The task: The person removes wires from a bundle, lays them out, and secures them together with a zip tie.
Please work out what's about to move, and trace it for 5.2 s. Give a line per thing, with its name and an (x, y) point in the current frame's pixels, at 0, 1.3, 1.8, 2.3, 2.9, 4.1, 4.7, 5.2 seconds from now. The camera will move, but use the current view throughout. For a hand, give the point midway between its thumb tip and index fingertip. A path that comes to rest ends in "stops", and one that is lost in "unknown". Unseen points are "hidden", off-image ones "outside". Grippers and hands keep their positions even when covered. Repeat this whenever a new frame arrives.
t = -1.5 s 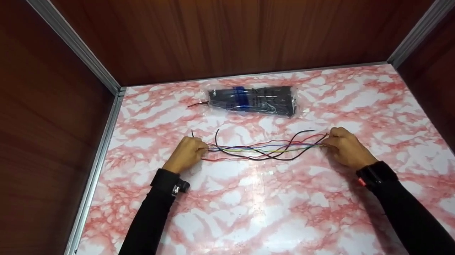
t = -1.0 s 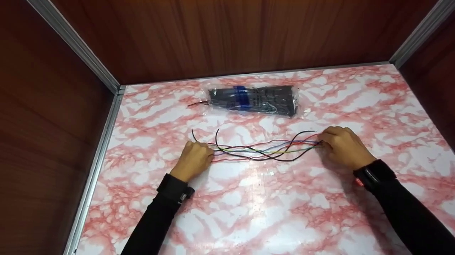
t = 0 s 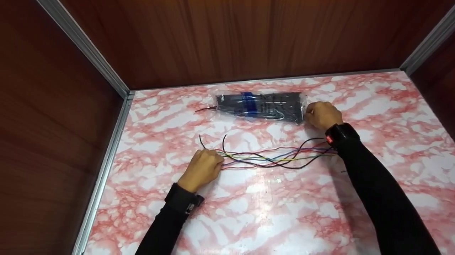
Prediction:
black zip tie: hidden (310, 120) (318, 124) (333, 118) (294, 155) (260, 170) (251, 170) (249, 167)
left hand: (224, 161) (227, 164) (235, 160) (240, 158) (238, 156) (234, 151) (233, 151) (228, 147)
right hand: (310, 113) (320, 124) (336, 133) (370, 130) (331, 157) (294, 185) (276, 184) (276, 180)

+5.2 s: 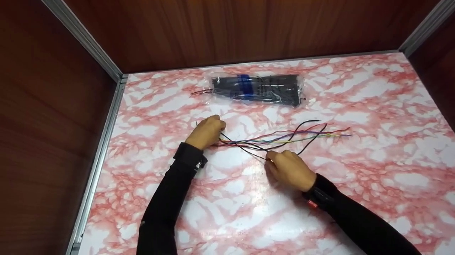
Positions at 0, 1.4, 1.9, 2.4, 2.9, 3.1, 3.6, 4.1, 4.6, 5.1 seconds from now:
bundle of colored wires: (270, 142) (261, 148) stops
black zip tie: (245, 149) (250, 152) (249, 150) (247, 151) (247, 152) (247, 152) (248, 155) (246, 156) (243, 158) (238, 159)
left hand: (224, 130) (242, 124) (245, 123) (246, 126) (248, 127) (249, 128) (253, 129) (251, 128) (256, 128) (255, 132)
right hand: (272, 162) (263, 139) (264, 129) (260, 132) (259, 134) (258, 135) (257, 138) (257, 132) (262, 128) (267, 127)

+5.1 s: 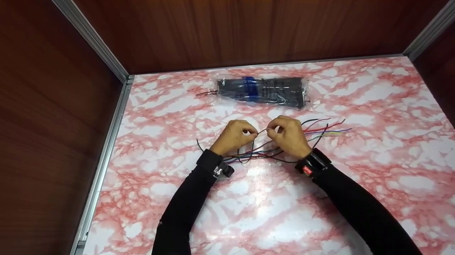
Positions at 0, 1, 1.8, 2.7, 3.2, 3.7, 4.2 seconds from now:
bundle of colored wires: (268, 150) (273, 147) (273, 147) (276, 143) (280, 145) (277, 141) (271, 139)
black zip tie: (243, 159) (273, 127) (269, 126) (278, 123) (262, 136) (245, 148) (234, 162)
left hand: (260, 133) (241, 143) (241, 144) (238, 149) (252, 146) (246, 144) (234, 140)
right hand: (271, 128) (311, 109) (266, 129) (282, 121) (266, 132) (269, 142) (286, 140)

